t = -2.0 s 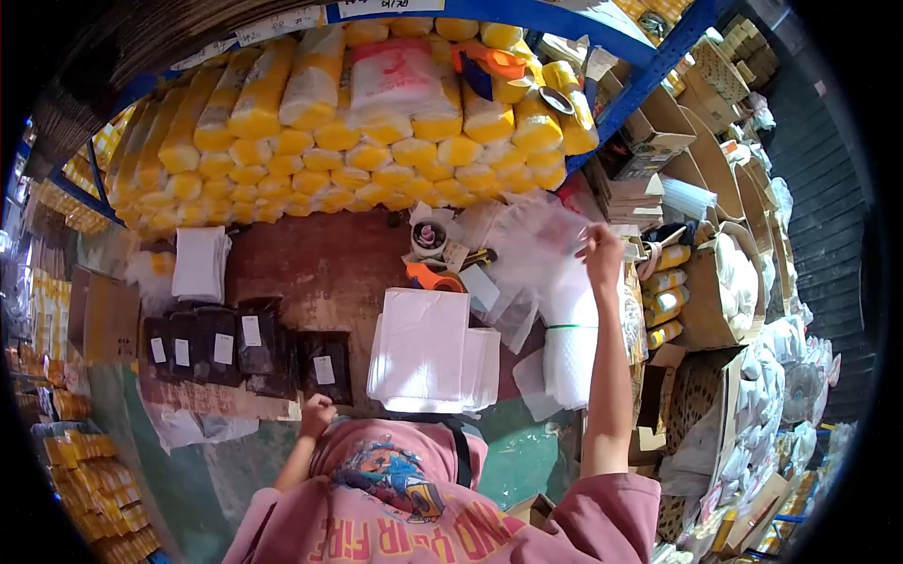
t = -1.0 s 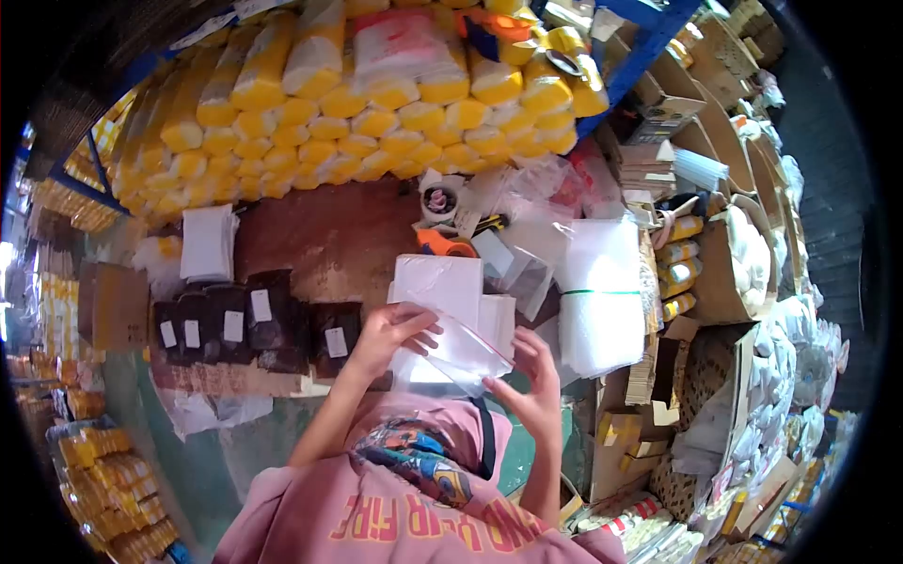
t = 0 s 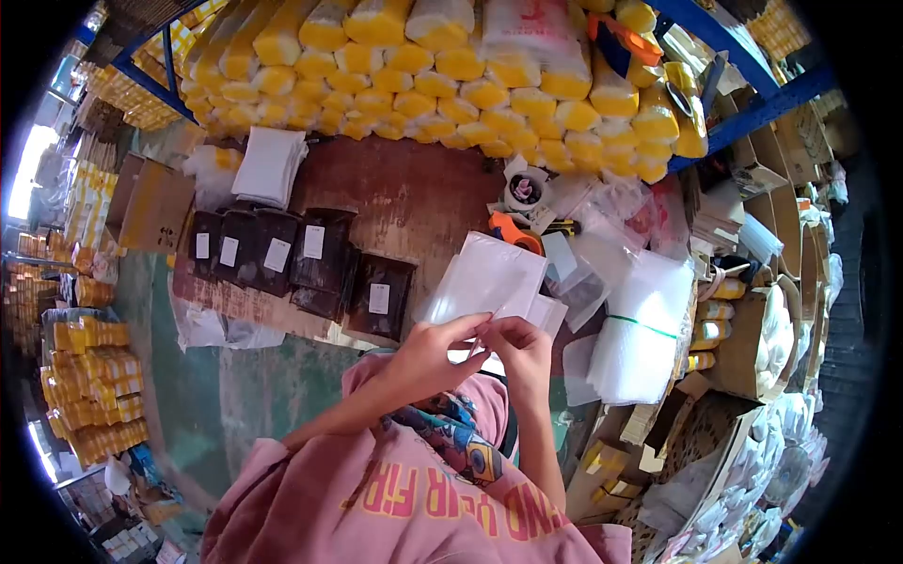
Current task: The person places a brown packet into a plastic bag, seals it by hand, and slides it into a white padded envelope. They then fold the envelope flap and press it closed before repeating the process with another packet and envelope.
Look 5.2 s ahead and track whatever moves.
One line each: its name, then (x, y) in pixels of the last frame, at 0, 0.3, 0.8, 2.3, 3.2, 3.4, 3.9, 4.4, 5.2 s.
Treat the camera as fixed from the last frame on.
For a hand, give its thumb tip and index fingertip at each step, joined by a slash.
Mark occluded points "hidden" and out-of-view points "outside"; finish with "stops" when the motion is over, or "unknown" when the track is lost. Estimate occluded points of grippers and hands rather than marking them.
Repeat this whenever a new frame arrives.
clear plastic zip bag: (463, 313) (464, 315) (469, 315) (438, 309) (430, 346) (436, 355) (424, 343) (431, 350) (438, 320)
left hand: (485, 352)/(490, 315) (479, 348)/(487, 317) (463, 362)/(488, 328) (446, 345)/(453, 349) (406, 338)/(398, 334) (391, 332)/(385, 328) (406, 339)/(413, 332) (416, 357)/(430, 335) (421, 316)/(421, 307)
right hand: (487, 332)/(485, 329) (481, 333)/(485, 334) (466, 342)/(478, 349) (458, 342)/(462, 352) (474, 375)/(486, 382) (487, 383)/(497, 372) (440, 339)/(445, 334) (432, 347)/(446, 352) (468, 327)/(476, 334)

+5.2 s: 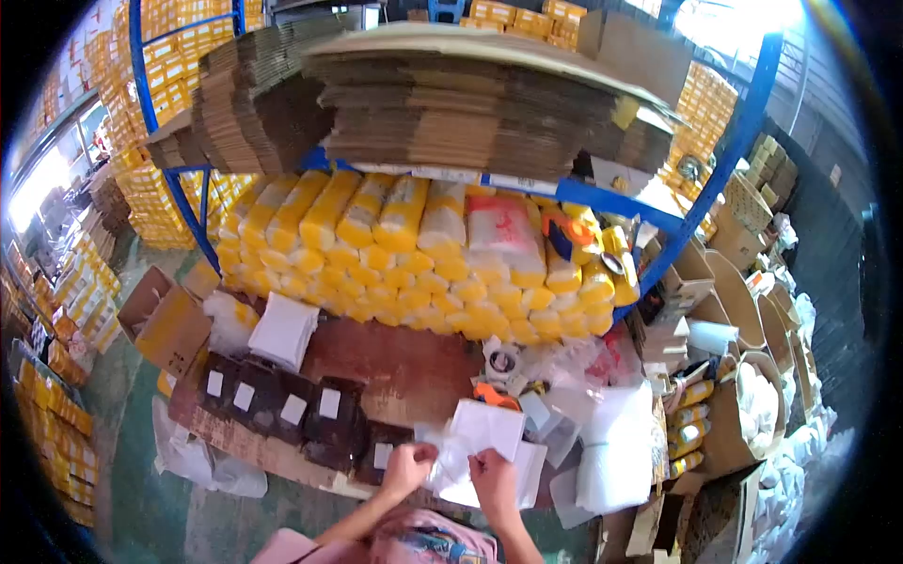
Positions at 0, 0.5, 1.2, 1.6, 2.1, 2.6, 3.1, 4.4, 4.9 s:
clear plastic zip bag: (449, 455) (458, 393) (443, 427) (443, 426) (463, 463) (456, 453) (457, 455) (464, 460) (458, 438)
brown packet with white label: (384, 453) (384, 453) (384, 453) (384, 453) (384, 453) (389, 430) (407, 403) (437, 396) (408, 417)
left hand: (434, 455)/(432, 450) (423, 421)/(419, 419) (419, 436)/(416, 425) (403, 412)/(414, 392) (386, 481)/(364, 476) (381, 464)/(371, 463) (395, 448)/(389, 445) (426, 422)/(421, 415) (356, 432)/(355, 423)
right hand: (474, 456)/(480, 460) (496, 446)/(503, 445) (475, 455)/(476, 447) (481, 422)/(478, 408) (501, 497)/(502, 475) (490, 491)/(485, 479) (493, 489)/(489, 479) (487, 497)/(483, 489) (482, 466)/(481, 478)

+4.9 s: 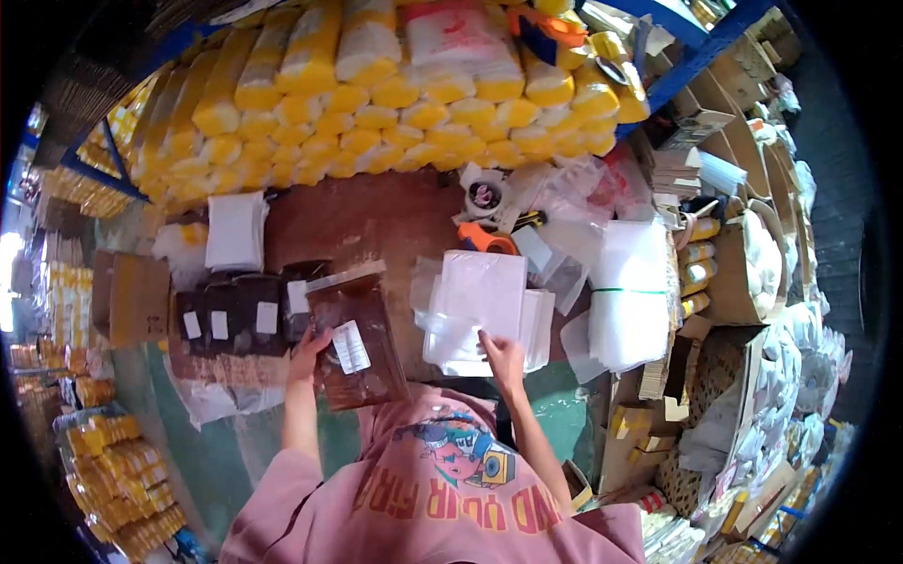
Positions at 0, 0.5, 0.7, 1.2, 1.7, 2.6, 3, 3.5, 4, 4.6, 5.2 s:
clear plastic zip bag: (449, 303) (453, 298) (462, 285) (478, 277) (483, 263) (445, 300) (471, 303) (481, 287) (478, 320) (464, 363) (462, 323)
brown packet with white label: (354, 340) (442, 396) (442, 395) (443, 387) (448, 387) (442, 387) (467, 382) (478, 366) (479, 356) (463, 361) (462, 316)
left hand: (328, 332)/(326, 318) (435, 379)/(443, 354) (436, 380)/(444, 351) (435, 376)/(441, 342) (441, 377)/(443, 340) (405, 358)/(398, 332) (423, 337)/(425, 328) (424, 349)/(425, 364) (467, 375)/(470, 347) (457, 396)/(459, 389) (460, 356)/(462, 352)
right hand: (481, 335)/(483, 346) (484, 315)/(488, 303) (485, 326)/(485, 307) (521, 334)/(503, 295) (486, 349)/(496, 296) (461, 391)/(472, 340) (499, 350)/(487, 338) (488, 369)/(483, 343) (487, 399)/(490, 376) (477, 385)/(477, 372) (479, 342)/(474, 341)

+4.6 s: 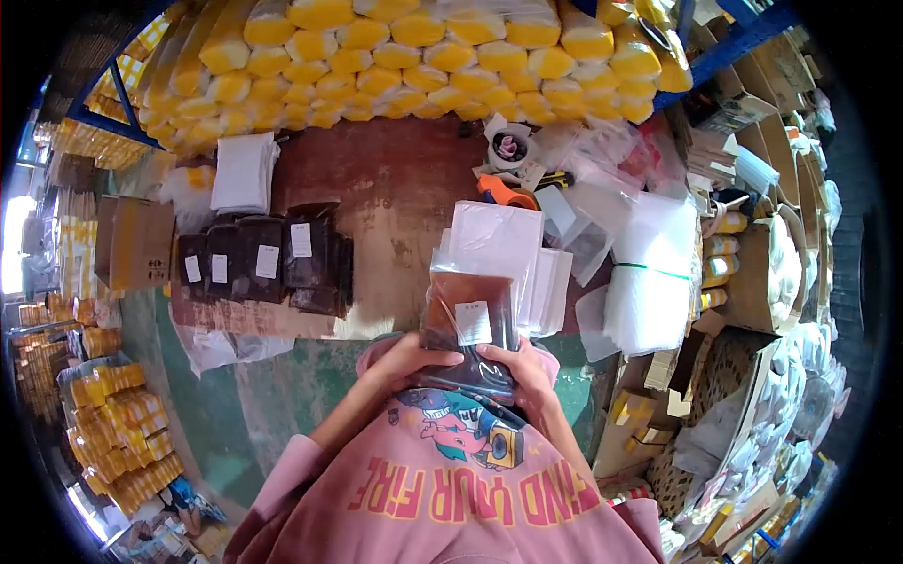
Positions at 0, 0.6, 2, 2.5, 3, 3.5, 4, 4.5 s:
clear plastic zip bag: (470, 324) (473, 280) (469, 286) (470, 287) (470, 284) (467, 275) (449, 267) (450, 269)
brown packet with white label: (468, 321) (473, 273) (470, 277) (470, 277) (470, 277) (469, 269) (449, 265) (449, 265)
left hand: (458, 361)/(461, 353) (466, 316)/(470, 312) (434, 348)/(440, 326) (434, 332)/(435, 335) (432, 334)/(447, 311) (436, 320)/(450, 307) (398, 268)/(407, 257) (422, 297)/(431, 286)
right hand: (481, 350)/(483, 336) (489, 303)/(484, 302) (504, 348)/(500, 333) (504, 340)/(512, 338) (513, 326)/(498, 307) (506, 329)/(496, 316) (497, 269)/(488, 259) (502, 292)/(498, 282)

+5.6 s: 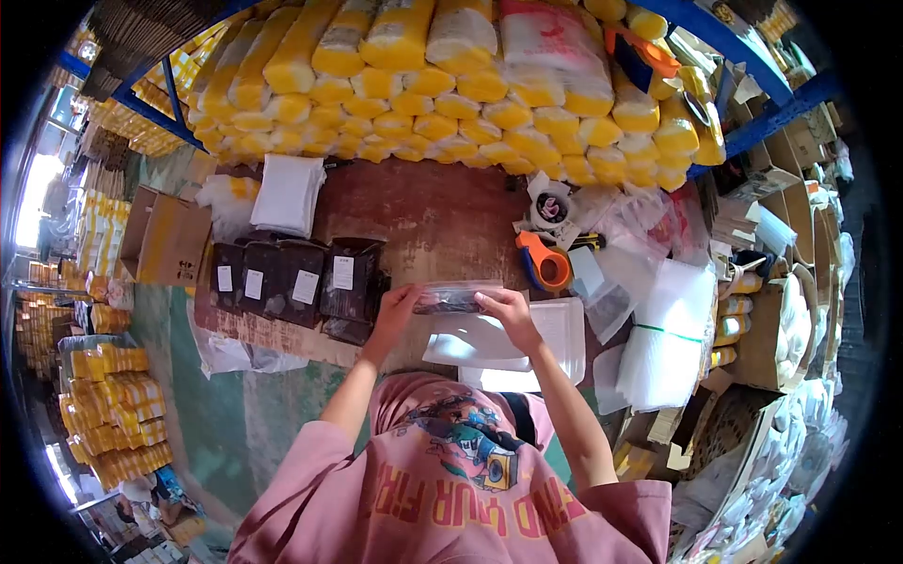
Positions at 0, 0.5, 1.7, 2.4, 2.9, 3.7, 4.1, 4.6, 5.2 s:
clear plastic zip bag: (451, 298) (457, 299) (453, 273) (455, 273) (455, 276) (451, 280) (449, 276) (451, 273) (459, 271)
brown packet with white label: (451, 300) (457, 301) (453, 277) (455, 275) (455, 279) (453, 283) (449, 280) (452, 277) (462, 272)
left hand: (418, 286)/(430, 291) (423, 286)/(424, 291) (476, 257)/(478, 259) (487, 251)/(480, 253) (490, 253)/(487, 250) (484, 262)/(473, 260) (464, 264)/(456, 260) (420, 278)/(412, 275) (444, 284)/(447, 277)
right hand: (481, 298)/(473, 293) (497, 289)/(492, 289) (495, 255)/(487, 255) (496, 250)/(486, 254) (499, 254)/(488, 258) (491, 256)/(486, 261) (491, 248)/(485, 252) (492, 251)/(486, 255) (505, 250)/(502, 256)

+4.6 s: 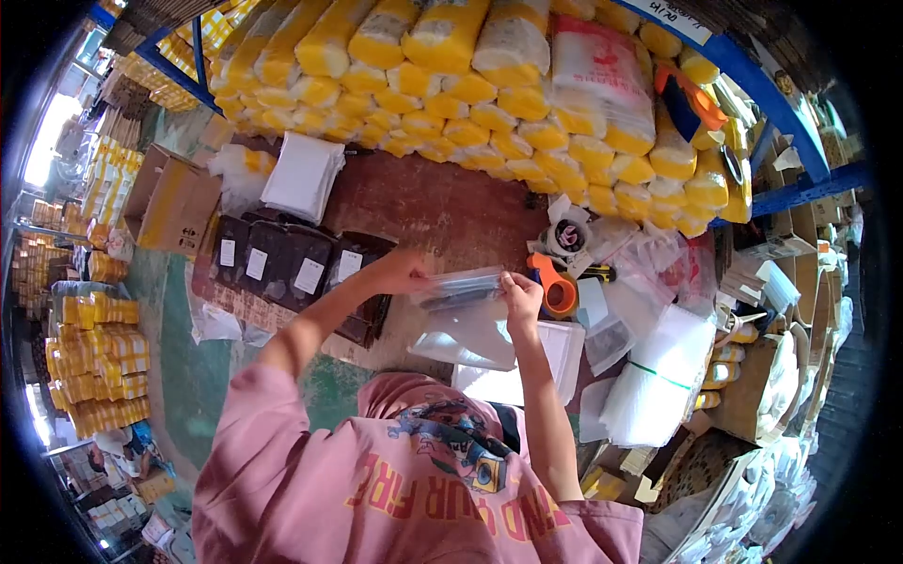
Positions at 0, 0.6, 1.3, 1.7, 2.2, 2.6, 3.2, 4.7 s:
clear plastic zip bag: (460, 289) (469, 287) (469, 312) (474, 286) (480, 378) (468, 429) (499, 448) (501, 451)
brown packet with white label: (460, 293) (471, 289) (467, 305) (472, 285) (481, 378) (462, 429) (498, 452) (501, 456)
white padded envelope: (464, 336) (464, 336) (464, 336) (464, 336) (464, 336) (464, 336) (464, 336) (518, 376)
left hand: (428, 290)/(421, 285) (451, 300)/(455, 291) (448, 343)/(455, 330) (479, 358)/(475, 313) (427, 293)/(466, 305) (498, 376)/(495, 388) (509, 407)/(508, 407) (469, 398)/(478, 393)
right hand: (504, 273)/(498, 275) (517, 274)/(513, 278) (488, 325)/(487, 322) (528, 324)/(519, 304) (540, 353)/(514, 334) (499, 399)/(488, 403) (534, 415)/(518, 417) (517, 411)/(510, 411)

